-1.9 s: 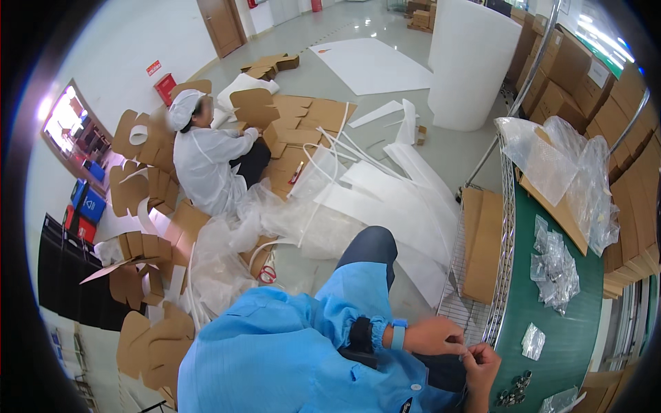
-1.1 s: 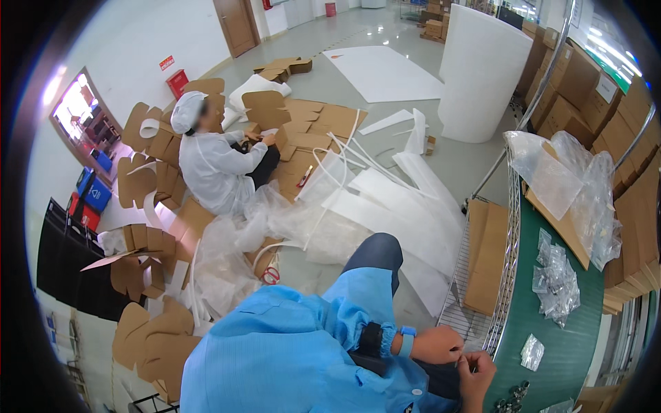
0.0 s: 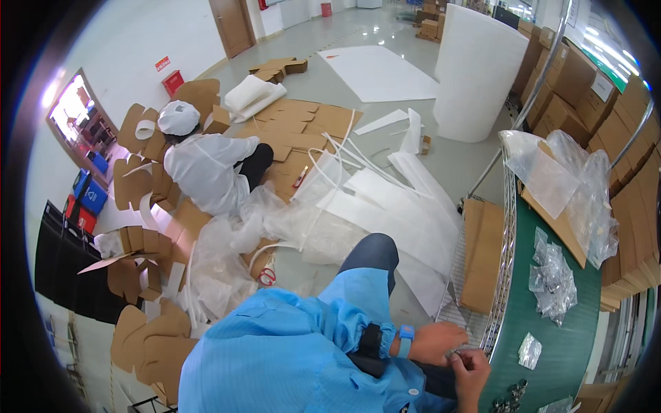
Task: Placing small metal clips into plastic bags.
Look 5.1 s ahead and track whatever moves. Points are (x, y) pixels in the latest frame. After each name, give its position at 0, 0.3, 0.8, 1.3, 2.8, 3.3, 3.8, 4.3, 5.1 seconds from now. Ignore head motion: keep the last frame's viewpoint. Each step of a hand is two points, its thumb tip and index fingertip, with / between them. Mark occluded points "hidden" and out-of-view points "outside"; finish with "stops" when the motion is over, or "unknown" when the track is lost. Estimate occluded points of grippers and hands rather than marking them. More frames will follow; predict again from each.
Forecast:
small clear zip bag: (458, 352) (467, 350) (444, 333) (438, 333) (433, 334) (436, 352) (436, 351) (438, 350) (451, 345)
small metal clips: hidden hidden hidden hidden (495, 383) (470, 365) (451, 352) (442, 350) hidden
left hand: (451, 360)/(464, 342) (458, 354)/(466, 342) (439, 345)/(453, 328) (440, 347)/(450, 331) (438, 349)/(445, 333) (435, 369)/(449, 352) (436, 371)/(447, 355) (438, 367)/(447, 351) (445, 344)/(441, 344)
right hand: (457, 357)/(461, 356) (465, 351)/(462, 349) (466, 351)/(471, 340) (489, 401)/(494, 401) (492, 387)/(501, 386) (461, 372)/(476, 361) (447, 363)/(454, 357) (443, 357)/(450, 352) (455, 354)/(460, 346)

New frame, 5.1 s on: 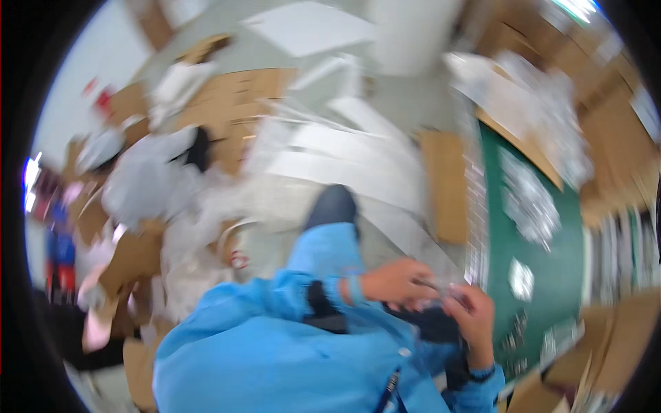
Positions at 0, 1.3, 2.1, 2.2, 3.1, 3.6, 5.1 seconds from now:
small clear zip bag: (439, 293) (454, 274) (453, 277) (454, 277) (452, 277) (448, 287) (534, 240)
left hand: (432, 294)/(428, 294) (443, 285)/(437, 279) (443, 282)/(441, 276) (442, 281)/(440, 275) (446, 281)/(443, 274) (447, 282)/(444, 277) (428, 291)/(430, 291)
right hand: (445, 302)/(448, 292) (452, 279)/(455, 274) (453, 278)/(453, 275) (453, 279)/(454, 276) (457, 279)/(457, 283) (457, 280)/(456, 284) (523, 299)/(531, 302)

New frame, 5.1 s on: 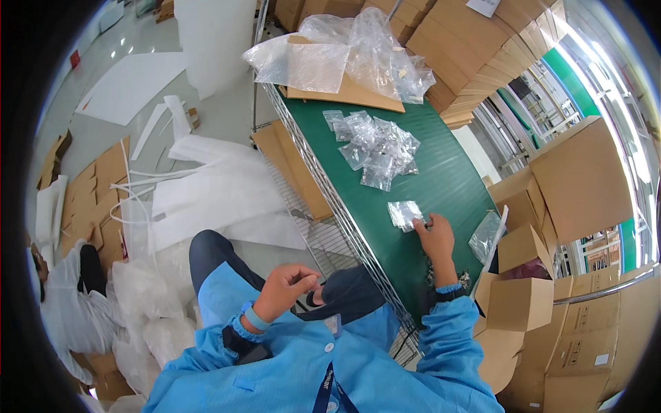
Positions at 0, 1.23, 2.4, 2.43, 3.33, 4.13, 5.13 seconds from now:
small clear zip bag: (410, 216) (329, 262) (341, 263) (340, 262) (328, 268) (324, 265) (302, 283)
left hand: (313, 279)/(316, 276) (314, 277)/(310, 274) (331, 273)/(325, 277) (331, 273)/(326, 278) (332, 284)/(328, 252) (320, 280)/(312, 256) (319, 291)/(312, 274)
right hand: (416, 223)/(427, 220) (337, 266)/(340, 264) (331, 271)/(342, 268) (331, 270)/(342, 269) (330, 270)/(332, 269) (322, 272)/(325, 268) (431, 252)/(435, 247)

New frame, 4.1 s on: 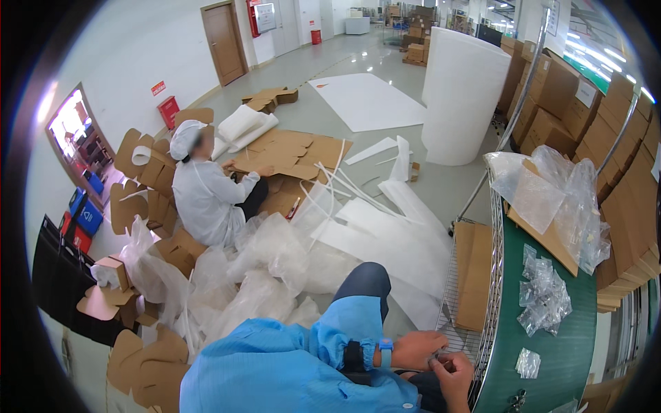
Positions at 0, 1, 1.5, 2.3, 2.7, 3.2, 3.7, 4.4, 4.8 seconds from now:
small clear zip bag: (440, 358) (424, 358) (423, 356) (423, 371) (416, 385) (423, 383) (436, 375) (442, 374) (442, 375)
small metal clips: hidden (516, 398) (522, 393) (445, 391) (430, 386) (430, 379) (430, 374) stops
left hand: (432, 365)/(443, 346) (427, 371)/(434, 357) (425, 369)/(431, 354) (423, 385)/(434, 370) (407, 404)/(425, 394) (415, 402)/(431, 387) (421, 385)/(438, 371) (428, 381)/(431, 376) (431, 378)/(432, 376)
right hand: (438, 361)/(443, 361) (516, 403)/(521, 401) (517, 393)/(520, 394) (453, 408)/(453, 401) (435, 401)/(436, 396) (423, 399)/(431, 388) (442, 391)/(446, 383) (440, 386)/(445, 377) (436, 390)/(444, 381)

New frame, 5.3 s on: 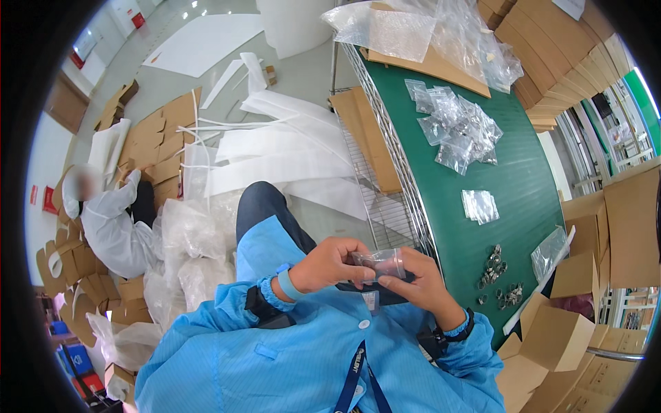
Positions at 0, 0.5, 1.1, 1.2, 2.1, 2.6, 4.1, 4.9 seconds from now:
small clear zip bag: (379, 264) (394, 257) (396, 254) (398, 254) (397, 254) (400, 259) (452, 152) hidden
small clear zip bag: hidden hidden hidden hidden hidden hidden (480, 206) (389, 232)
left hand: (370, 273)/(372, 264) (382, 273)/(381, 263) (384, 266)/(380, 262) (384, 265)/(380, 262) (387, 263)/(383, 257) (390, 259)/(389, 255) (357, 251)/(360, 250) (379, 243)/(381, 248)
right hand: (383, 283)/(380, 266) (392, 280)/(390, 267) (391, 267)/(396, 257) (390, 267)/(396, 259) (399, 258)/(403, 258) (405, 256)/(410, 258) (474, 216)/(486, 208) (376, 269)/(379, 264)

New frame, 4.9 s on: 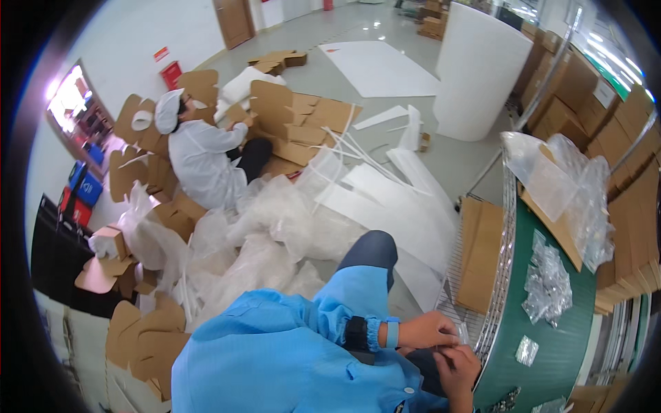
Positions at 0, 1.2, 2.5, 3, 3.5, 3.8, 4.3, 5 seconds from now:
small clear zip bag: (461, 335) (447, 337) (451, 340) (451, 349) (441, 350) stops
left hand: (460, 339)/(453, 343) (439, 321)/(441, 308) (453, 330)/(445, 324) (447, 353)/(441, 346) (442, 349)/(438, 347) (442, 343)/(442, 343) (445, 344)/(447, 340) (446, 344)/(440, 348)
right hand: (440, 356)/(447, 353) (452, 347)/(453, 347) (445, 350)/(449, 352) stops

